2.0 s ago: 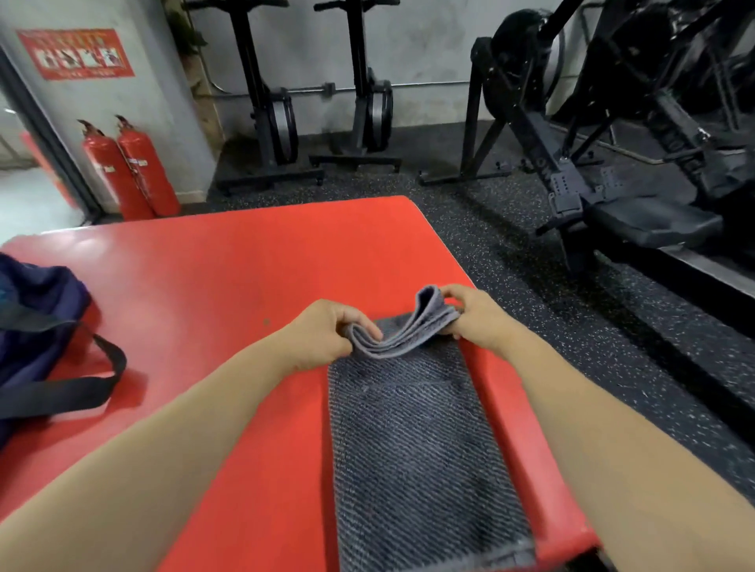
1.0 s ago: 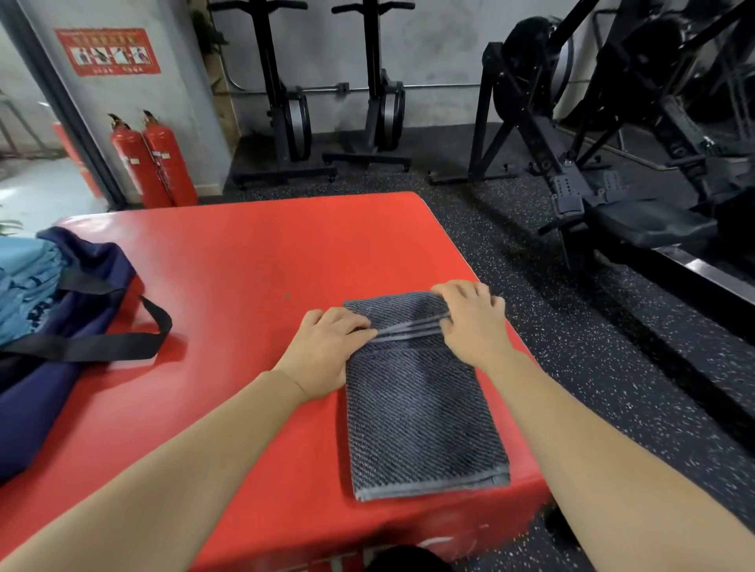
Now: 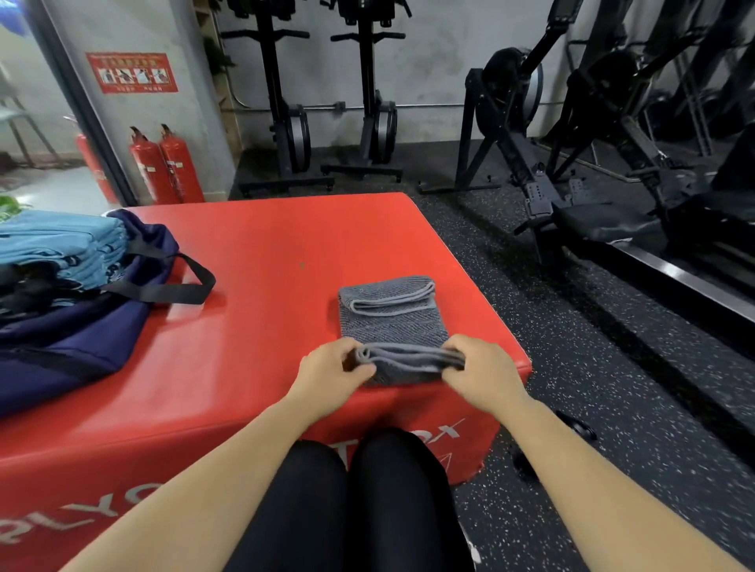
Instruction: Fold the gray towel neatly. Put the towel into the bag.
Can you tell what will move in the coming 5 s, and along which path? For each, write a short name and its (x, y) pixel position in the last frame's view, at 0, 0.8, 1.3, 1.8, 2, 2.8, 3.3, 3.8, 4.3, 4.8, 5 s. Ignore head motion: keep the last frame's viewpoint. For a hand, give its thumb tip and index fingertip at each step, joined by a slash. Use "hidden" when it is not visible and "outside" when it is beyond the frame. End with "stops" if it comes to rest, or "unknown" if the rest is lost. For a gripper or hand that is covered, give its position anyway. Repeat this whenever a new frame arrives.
gray towel: (394, 330) (392, 325) (393, 321) (391, 315) (392, 309) (386, 305) (367, 340) (204, 379) (49, 375) outside outside
navy duffel bag: (73, 318) (73, 318) (73, 318) (73, 318) (73, 318) (73, 318) (73, 318) (73, 318) (73, 318) (87, 352) (78, 358)
left hand: (373, 365)/(365, 365) (358, 332)/(347, 329) (370, 366)/(365, 357) (367, 331)/(365, 332) (359, 303)/(347, 315) (353, 283)/(340, 304) (352, 320)/(344, 333) (163, 354)/(165, 357) outside/(28, 340) outside outside/(3, 347)
right hand: (448, 366)/(443, 357) (435, 322)/(441, 316) (431, 366)/(439, 347) (425, 339)/(419, 323) (430, 315)/(438, 315) (418, 283)/(434, 291) (399, 312)/(418, 318) (245, 356)/(252, 357) (89, 360)/(95, 358) (12, 270)/outside (16, 283)/(5, 280)

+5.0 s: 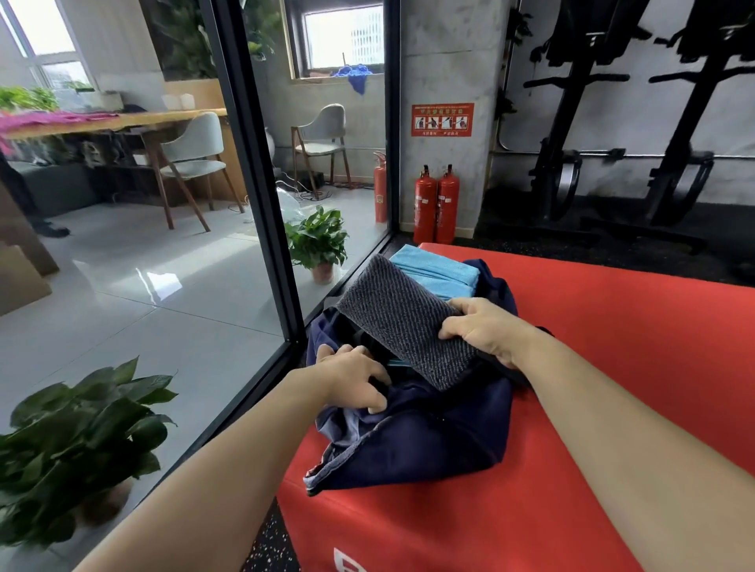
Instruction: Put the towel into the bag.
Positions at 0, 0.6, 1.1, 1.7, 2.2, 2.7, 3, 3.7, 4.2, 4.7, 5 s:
gray towel: (408, 321) (384, 320) (389, 338) (409, 363) (423, 363) (426, 357) (428, 354) (428, 361) (423, 343) (417, 343) (400, 344)
left hand: (379, 402)/(394, 383) (385, 401)/(395, 382) (391, 391)/(402, 384) (391, 365)/(415, 323) (412, 380)/(417, 311) (420, 368)/(416, 300) (425, 367)/(416, 301) (424, 374)/(415, 304) (403, 360)/(419, 309) (396, 353)/(421, 311) (400, 358)/(418, 308)
right hand: (441, 337)/(431, 329) (419, 344)/(416, 325) (432, 367)/(413, 346) (430, 393)/(428, 359) (467, 388)/(464, 375) (431, 388)/(460, 383) (456, 368)/(454, 364) (473, 402)/(477, 410) (458, 337)/(449, 338) (470, 344)/(455, 338) (424, 344)/(407, 292)

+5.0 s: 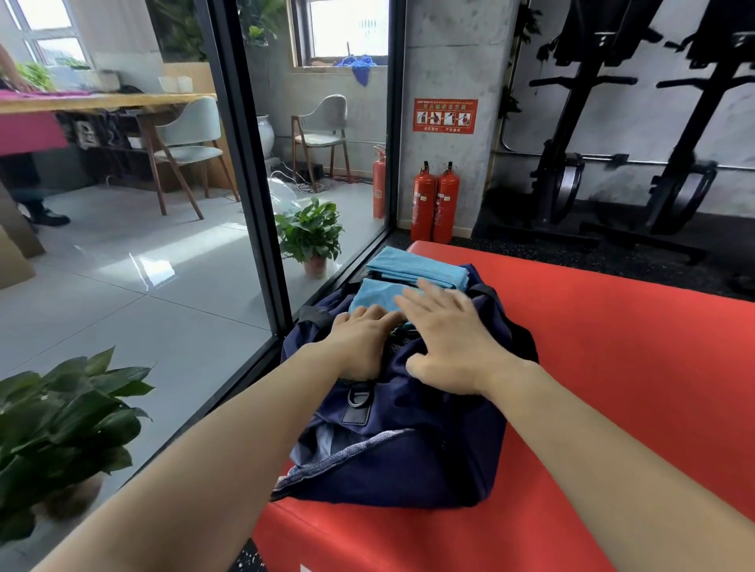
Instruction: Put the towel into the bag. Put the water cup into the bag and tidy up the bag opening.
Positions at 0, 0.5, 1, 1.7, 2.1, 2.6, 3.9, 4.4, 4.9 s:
gray towel: (381, 349) (341, 348) (338, 344) (348, 332) (349, 335) (364, 329) outside stops
navy duffel bag: (403, 399) (401, 396) (408, 395) (403, 390) (400, 395) (404, 389) (537, 446) (745, 553) outside
left hand: (382, 363)/(404, 310) (309, 377)/(317, 351) (312, 365)/(303, 371) (299, 305)/(291, 323) (333, 310)/(302, 337) (328, 285)/(325, 313) (531, 394)/(474, 378) outside/(717, 511) (678, 473)/(691, 394)
right hand: (406, 351)/(392, 293) (356, 340)/(389, 331) (343, 360)/(381, 332) (354, 356)/(388, 331) (343, 365)/(388, 344) (356, 344)/(394, 347) (588, 391)/(578, 337) outside/(754, 400) outside

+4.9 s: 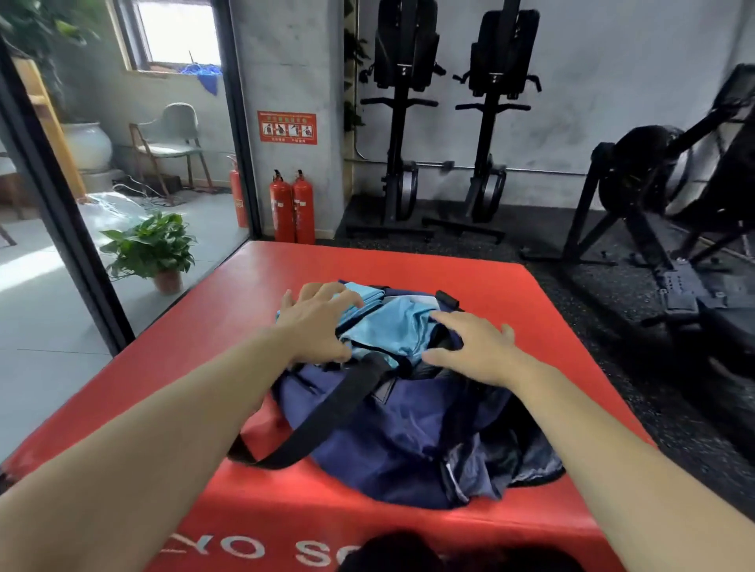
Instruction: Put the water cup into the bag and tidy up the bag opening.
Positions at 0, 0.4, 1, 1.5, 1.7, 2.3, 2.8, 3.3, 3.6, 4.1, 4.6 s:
navy duffel bag: (415, 401) (413, 401) (442, 416) (435, 421) (443, 419) (420, 414) (396, 420) (413, 413) (415, 415) (422, 415) (414, 410)
folded light blue clothes: (381, 321) (381, 321) (413, 362) (408, 359) (409, 363) (405, 361) (409, 357) (393, 356) (396, 351) (398, 356) (385, 365)
left hand: (342, 355)/(359, 309) (342, 382)/(347, 359) (447, 386)/(451, 350) (448, 387)/(451, 357) (423, 342)/(432, 321) (386, 378)/(398, 358) (389, 381)/(400, 360) (345, 366)/(367, 377) (315, 370)/(324, 382) (306, 417)/(297, 415) (295, 387)/(284, 388)
right hand: (422, 354)/(428, 309) (459, 392)/(462, 390) (485, 434)/(492, 419) (431, 409)/(464, 437) (432, 443)/(450, 444) (427, 441)/(430, 452) (382, 420)/(385, 443) (369, 418)/(382, 421) (358, 387)/(344, 377) (367, 401)/(354, 392) (381, 371)/(361, 375)

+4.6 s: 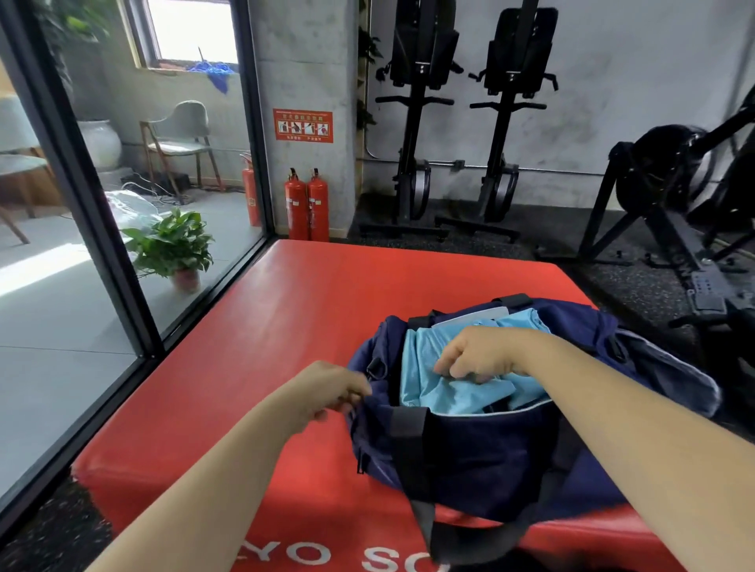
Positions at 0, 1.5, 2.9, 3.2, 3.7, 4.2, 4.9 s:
navy duffel bag: (501, 413) (500, 400) (530, 408) (523, 412) (534, 411) (526, 410) (544, 420)
folded light blue clothes: (466, 366) (488, 346) (552, 360) stops
left hand: (371, 389)/(362, 390) (403, 320)/(402, 304) (546, 366)/(538, 326) (520, 375)/(548, 333) (584, 382)/(577, 327) (583, 411)/(596, 375) (434, 348)/(392, 355)
right hand: (457, 372)/(434, 376) (458, 367)/(464, 352) (647, 365)/(636, 352) (695, 408)/(673, 397) (713, 424)/(687, 412) (732, 436)/(717, 439) (583, 410)/(574, 402)

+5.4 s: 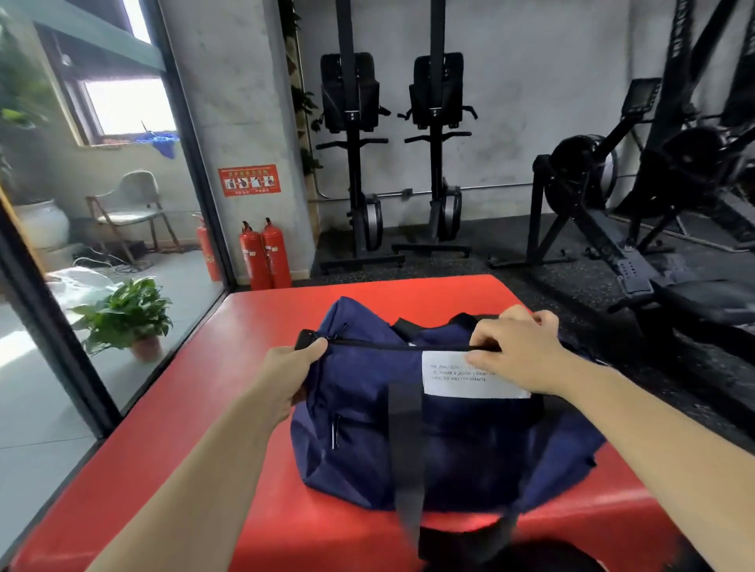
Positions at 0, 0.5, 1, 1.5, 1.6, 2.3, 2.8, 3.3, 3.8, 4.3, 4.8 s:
navy duffel bag: (439, 407) (448, 416) (441, 378) (451, 397) (444, 399) (428, 392) (409, 389) (422, 385) (386, 379) (381, 383) (380, 382)
left hand: (329, 343)/(323, 356) (318, 332)/(312, 358) (304, 309)/(302, 332) (315, 322)/(301, 340) (312, 337)/(305, 349) (303, 324)/(301, 340) (273, 324)/(275, 340) (272, 317)/(267, 331) (242, 310)/(236, 337) (284, 300)/(265, 294) (625, 350)/(604, 328)
right hand: (467, 349)/(474, 355) (573, 351)/(582, 346) (555, 292)/(566, 303) (532, 306)/(535, 303) (480, 307)/(478, 313) (317, 317)/(322, 330) (479, 290)/(475, 294) (547, 300)/(558, 308) (504, 321)/(507, 328) (494, 319)/(492, 330) (733, 391)/(725, 399)

